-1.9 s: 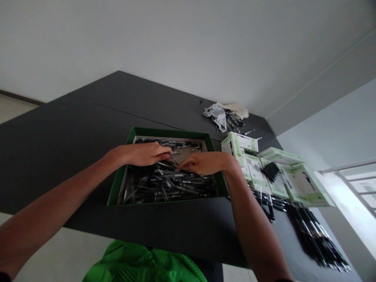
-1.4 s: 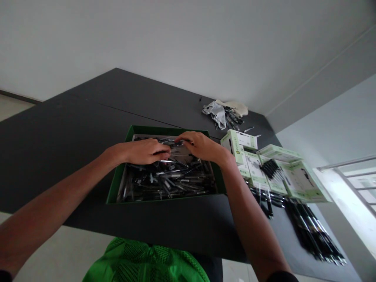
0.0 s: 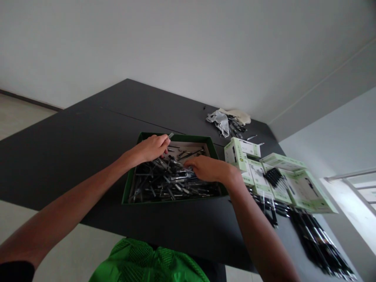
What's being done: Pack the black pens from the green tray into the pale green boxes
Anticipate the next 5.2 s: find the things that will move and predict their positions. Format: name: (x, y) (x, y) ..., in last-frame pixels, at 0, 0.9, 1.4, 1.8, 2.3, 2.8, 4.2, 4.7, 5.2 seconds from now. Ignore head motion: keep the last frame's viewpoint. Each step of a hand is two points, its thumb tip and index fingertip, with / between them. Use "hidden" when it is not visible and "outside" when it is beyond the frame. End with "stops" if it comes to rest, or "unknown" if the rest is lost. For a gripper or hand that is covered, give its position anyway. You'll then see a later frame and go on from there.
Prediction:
small bunch of black pens with clear barrels: (168, 139) (173, 140) (177, 149) (175, 142) (175, 139) (174, 133) (173, 135) (174, 142) (172, 142)
left hand: (171, 141)/(167, 149) (175, 143)/(175, 151) (178, 154)/(175, 159) (176, 145)/(176, 151) (176, 142)/(175, 148) (176, 139)/(177, 140) (175, 135)/(179, 124) (176, 141)/(175, 133) (176, 140)/(175, 134)
right hand: (195, 169)/(182, 173) (190, 175)/(182, 180) (193, 147)/(190, 150) (193, 145)/(192, 147) (191, 143)/(191, 145) (178, 126)/(176, 127) unknown

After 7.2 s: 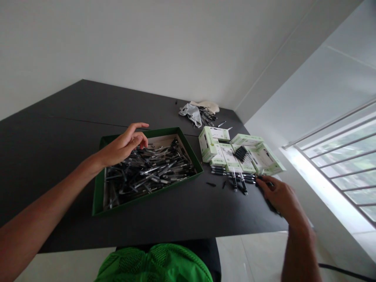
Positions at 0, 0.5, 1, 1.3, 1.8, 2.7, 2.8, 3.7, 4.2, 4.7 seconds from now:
small bunch of black pens with clear barrels: (257, 180) (246, 185) stops
pair of black pens with clear barrels: hidden hidden hidden hidden hidden hidden hidden (117, 116) (131, 127) (131, 127)
left hand: (144, 137)/(149, 128) (146, 141)/(150, 145) (145, 140)/(148, 145) (145, 140)/(148, 145) (145, 141)/(148, 145) (145, 140)/(148, 146) (144, 140)/(148, 146) (121, 120)/(128, 124) (133, 131)/(136, 133) (133, 131)/(136, 133)
right hand: (254, 178)/(256, 181) (246, 180)/(252, 185) (247, 179)/(251, 180) (245, 177)/(250, 180) (250, 177)/(252, 179) (249, 165)/(248, 163) (250, 160)/(250, 159) (134, 140)/(122, 148) (138, 161)/(128, 167) (148, 153)/(149, 160)

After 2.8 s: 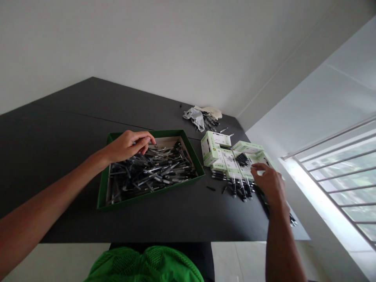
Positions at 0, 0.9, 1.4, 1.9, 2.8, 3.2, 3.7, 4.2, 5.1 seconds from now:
pair of black pens with clear barrels: hidden (128, 115) (139, 125) stops
left hand: (151, 139)/(153, 145) (132, 118)/(137, 123) (140, 130)/(143, 132) stops
right hand: (251, 167)/(251, 166) (143, 138)/(131, 145) (143, 159)/(132, 165) (153, 152)/(152, 159) (135, 166)/(130, 170) (144, 159)/(145, 162) (144, 160)/(145, 163) (143, 160)/(144, 163) (141, 160)/(141, 164)

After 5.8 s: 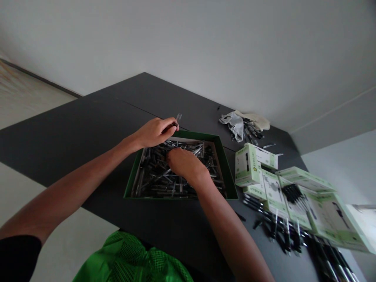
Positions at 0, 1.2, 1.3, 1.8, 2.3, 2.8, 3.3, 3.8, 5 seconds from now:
right hand: (171, 158)/(169, 161) (173, 158)/(170, 160) (173, 157)/(170, 160) (171, 159)/(170, 160) (172, 161)/(170, 161) (172, 162)/(170, 162) (164, 158)/(162, 162) (162, 163)/(152, 165) (163, 164)/(151, 165)

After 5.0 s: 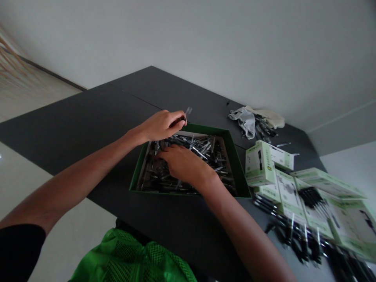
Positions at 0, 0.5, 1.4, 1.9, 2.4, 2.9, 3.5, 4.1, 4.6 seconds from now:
right hand: (169, 158)/(156, 159) (167, 159)/(157, 161) (177, 150)/(177, 154) (177, 150)/(176, 154) (175, 156)/(173, 154) (186, 140)/(181, 141) (199, 151)/(189, 150) (205, 152)/(194, 157) (209, 146)/(203, 143)

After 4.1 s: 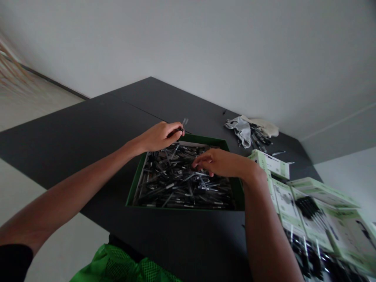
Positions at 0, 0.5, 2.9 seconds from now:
right hand: (203, 163)/(191, 168) (206, 156)/(201, 152) (200, 170)/(191, 175)

